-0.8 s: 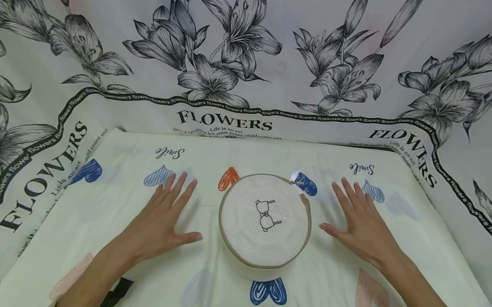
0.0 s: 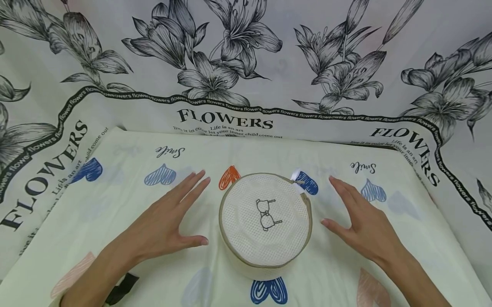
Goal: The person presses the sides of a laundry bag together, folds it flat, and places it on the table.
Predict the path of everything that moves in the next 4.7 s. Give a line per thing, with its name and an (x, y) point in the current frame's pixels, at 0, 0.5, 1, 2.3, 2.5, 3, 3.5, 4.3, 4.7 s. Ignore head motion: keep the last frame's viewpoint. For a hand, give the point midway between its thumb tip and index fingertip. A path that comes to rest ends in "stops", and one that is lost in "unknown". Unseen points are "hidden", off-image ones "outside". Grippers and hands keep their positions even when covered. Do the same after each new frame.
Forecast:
round white mesh laundry bag: (265, 221) (265, 221) (264, 221) (268, 220) (267, 221) (267, 221) (267, 224) (268, 231) (268, 234)
left hand: (202, 213) (212, 217) (223, 219) (229, 209) (230, 210) (231, 216) (233, 220) (233, 226) (233, 230)
right hand: (322, 202) (316, 206) (304, 213) (299, 205) (299, 206) (298, 206) (294, 210) (287, 216) (286, 218)

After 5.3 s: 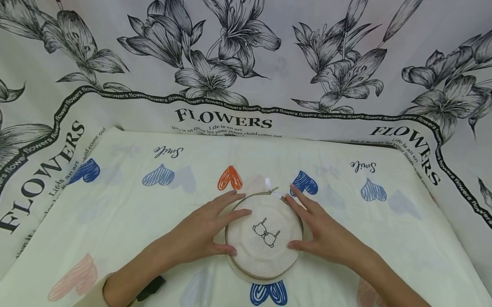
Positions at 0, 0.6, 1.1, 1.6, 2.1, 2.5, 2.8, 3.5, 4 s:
left hand: (239, 236) (250, 242) (255, 245) (256, 246) (254, 250) (255, 251) (257, 246) unknown
right hand: (281, 223) (272, 235) (265, 246) stops

